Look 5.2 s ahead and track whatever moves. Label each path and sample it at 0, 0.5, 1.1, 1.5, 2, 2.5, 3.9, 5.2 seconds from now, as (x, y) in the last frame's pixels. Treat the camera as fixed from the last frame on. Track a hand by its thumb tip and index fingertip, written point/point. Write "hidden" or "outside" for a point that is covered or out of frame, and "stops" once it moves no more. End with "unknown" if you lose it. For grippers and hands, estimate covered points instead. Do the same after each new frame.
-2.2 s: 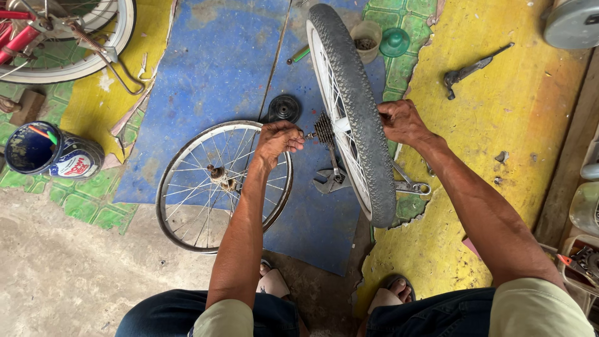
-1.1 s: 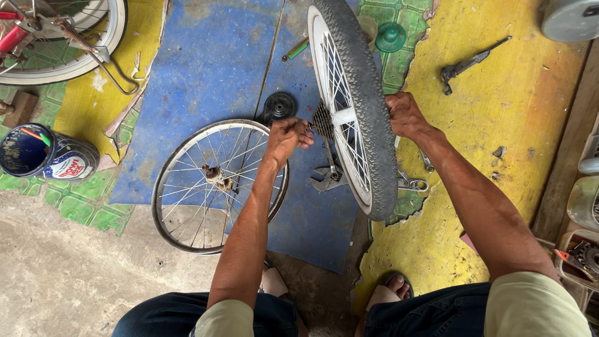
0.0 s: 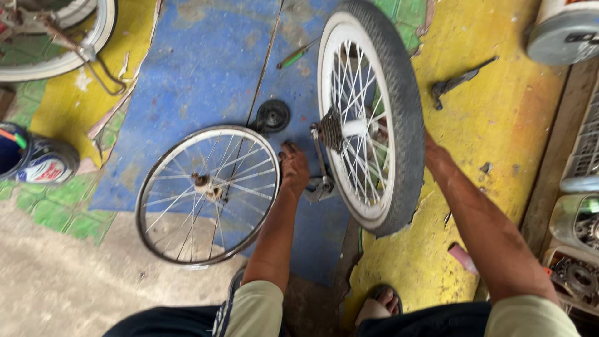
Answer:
white bicycle wheel with grey tire and sprockets: (365, 122) (366, 128) (378, 121) (363, 115) (362, 118) (359, 118) stops
left hand: (303, 156)/(291, 136) (295, 148)/(292, 142) (308, 126)/(301, 129) (306, 126)/(302, 117) (312, 126)/(307, 112) (311, 128)/(306, 120) (308, 131)/(307, 117) (307, 126)/(307, 112)
right hand: (379, 126)/(378, 128) (387, 130)/(383, 135) (394, 117)/(388, 128) (389, 103)/(381, 117) (380, 110)/(382, 112) (389, 97)/(378, 116) stops

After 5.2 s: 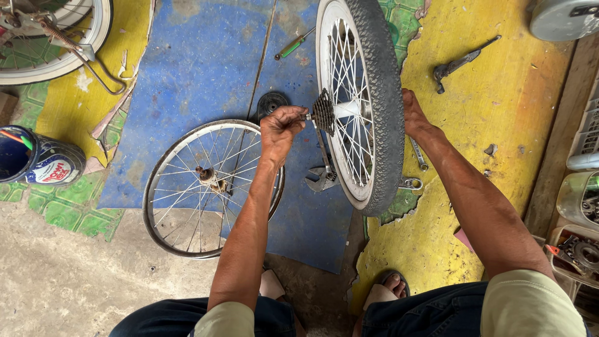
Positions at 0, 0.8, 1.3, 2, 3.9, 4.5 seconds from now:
white bicycle wheel with grey tire and sprockets: (356, 107) (355, 107) (356, 107) (353, 107) (353, 103) (377, 103)
left hand: (307, 117)/(306, 103) (298, 107)/(302, 120) (303, 110)/(305, 121) (309, 120)/(306, 115) (304, 118)/(306, 115) (320, 99)/(318, 98)
right hand: (390, 85)/(378, 103) (386, 85)/(374, 105) (388, 85)/(377, 99) (370, 95)/(370, 104) (393, 61)/(389, 52) (478, 46)/(464, 49)

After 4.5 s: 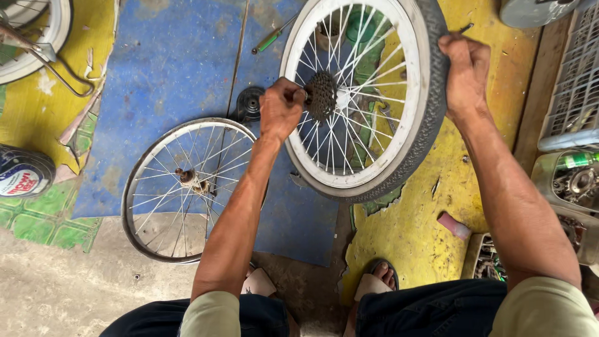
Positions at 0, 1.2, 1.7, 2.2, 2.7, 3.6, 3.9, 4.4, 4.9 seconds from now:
white bicycle wheel with grey tire and sprockets: (356, 96) (336, 136) (334, 137) (335, 136) (337, 131) stops
silver wrench: hidden (371, 155) (371, 155) (371, 155) (378, 141) (357, 102) (344, 105) (345, 104) (365, 83)
long dark steel wrench: hidden hidden hidden hidden hidden hidden hidden (288, 201) (311, 231)
left hand: (299, 94)/(298, 94) (326, 143)/(319, 133) (296, 173)/(273, 161) (294, 178)/(261, 176) (282, 168)/(275, 169) (285, 161)/(284, 163) (292, 157)/(291, 152) (285, 191)/(288, 193) (308, 249)/(309, 255)
right hand: (451, 36)/(437, 39) (393, 143)/(399, 136) (397, 155)/(417, 139) (384, 186)/(380, 165) (417, 134)/(412, 123) (350, 110)/(358, 106) (339, 109)/(345, 110) (338, 111)/(341, 112) (361, 98)/(377, 105)

